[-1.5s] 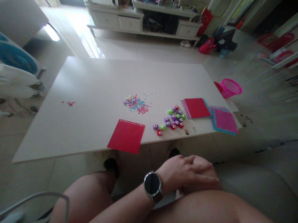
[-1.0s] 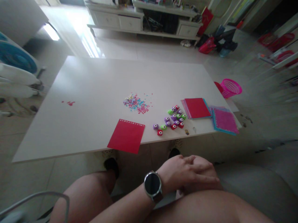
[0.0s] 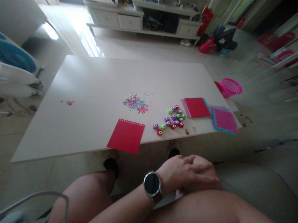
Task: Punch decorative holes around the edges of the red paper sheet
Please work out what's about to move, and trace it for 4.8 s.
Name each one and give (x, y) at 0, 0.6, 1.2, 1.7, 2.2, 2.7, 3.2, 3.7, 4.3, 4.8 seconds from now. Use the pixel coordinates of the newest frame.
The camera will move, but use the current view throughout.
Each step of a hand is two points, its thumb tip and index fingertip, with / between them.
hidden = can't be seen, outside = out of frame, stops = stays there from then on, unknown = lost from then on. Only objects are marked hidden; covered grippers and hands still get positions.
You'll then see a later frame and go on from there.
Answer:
left hand: (192, 177)/(217, 183) (193, 177)/(216, 182) (193, 176)/(215, 182) (193, 177)/(217, 182) (194, 178)/(217, 182) (194, 177)/(217, 183) (193, 177)/(218, 183) (195, 177)/(218, 184) (193, 177)/(217, 183) (193, 173)/(214, 173)
right hand: (179, 161)/(183, 160) (179, 161)/(183, 159) (180, 162)/(185, 160) (180, 161)/(184, 160) (180, 161)/(184, 159) (178, 160)/(183, 159) (180, 161)/(184, 159) (180, 161)/(185, 160) (180, 161)/(184, 159) (175, 160)/(176, 156)

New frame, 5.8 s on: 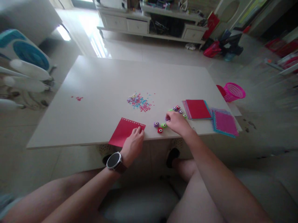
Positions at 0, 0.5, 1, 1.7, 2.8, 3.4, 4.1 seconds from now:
purple craft punch: (168, 118) (167, 118) (148, 127) (145, 128) (143, 129) stops
right hand: (168, 121)/(165, 121) (170, 119)/(167, 120) (149, 126)/(148, 127) (145, 128)/(145, 129) (147, 135)/(142, 129) (147, 133)/(143, 130) (147, 130)/(145, 133)

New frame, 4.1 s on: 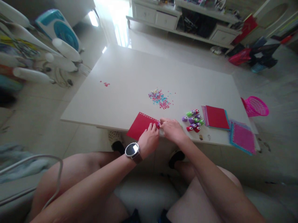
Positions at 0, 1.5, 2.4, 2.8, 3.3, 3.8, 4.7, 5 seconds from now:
red paper sheet with punched holes: (142, 128) (143, 127) (141, 127) (154, 124) (155, 132) (156, 132) (160, 128) (161, 129)
purple craft punch: (159, 124) (161, 124) (170, 120) stops
left hand: (157, 138)/(159, 130) (157, 138)/(159, 130) (154, 132)/(158, 128) (159, 121)/(158, 123) (163, 121)/(159, 120) (161, 121)/(160, 119) (166, 118)/(162, 120) (166, 118)/(162, 121)
right hand: (164, 127)/(161, 130) (162, 126)/(160, 126) (169, 121)/(168, 120) (166, 115)/(164, 118) (165, 117)/(165, 117) stops

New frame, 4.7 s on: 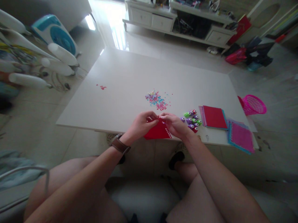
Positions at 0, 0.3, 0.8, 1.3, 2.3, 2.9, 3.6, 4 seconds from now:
red paper sheet with punched holes: (157, 130) (157, 131) (159, 130) (159, 135) (161, 133) (154, 123) (154, 128) (154, 130)
left hand: (162, 120)/(159, 122) (162, 120)/(159, 123) (159, 119)/(159, 119) (156, 119)/(157, 121) (158, 118)/(156, 120) (155, 115)/(156, 115) (159, 117)/(160, 118) (158, 117)/(159, 120)
right hand: (160, 119)/(161, 119) (160, 119)/(161, 119) (159, 118)/(162, 118) (159, 118)/(163, 120) (160, 119)/(163, 120) (167, 111)/(170, 114) (159, 116)/(161, 117) (159, 118)/(160, 119)

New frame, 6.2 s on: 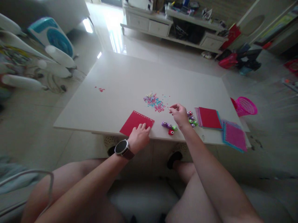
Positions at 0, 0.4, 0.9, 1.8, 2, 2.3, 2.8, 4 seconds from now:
red paper sheet with punched holes: (136, 125) (139, 128) (140, 129) (144, 136) stops
purple craft punch: (164, 125) (164, 125) (164, 125) (164, 125) (162, 123) (161, 126) (159, 128) (158, 128)
left hand: (147, 135)/(149, 130) (147, 137)/(149, 129) (148, 139)/(150, 129) (146, 132)/(150, 130) (143, 129)/(145, 125) (143, 132)/(145, 125) (143, 132)/(147, 127) (146, 129)/(150, 128)
right hand: (170, 109)/(171, 109) (170, 117)/(168, 118) (173, 126)/(168, 123) (168, 121)/(167, 119) (163, 125)/(162, 124) (161, 128)/(159, 127) (160, 129)/(160, 129) (159, 130)/(157, 129)

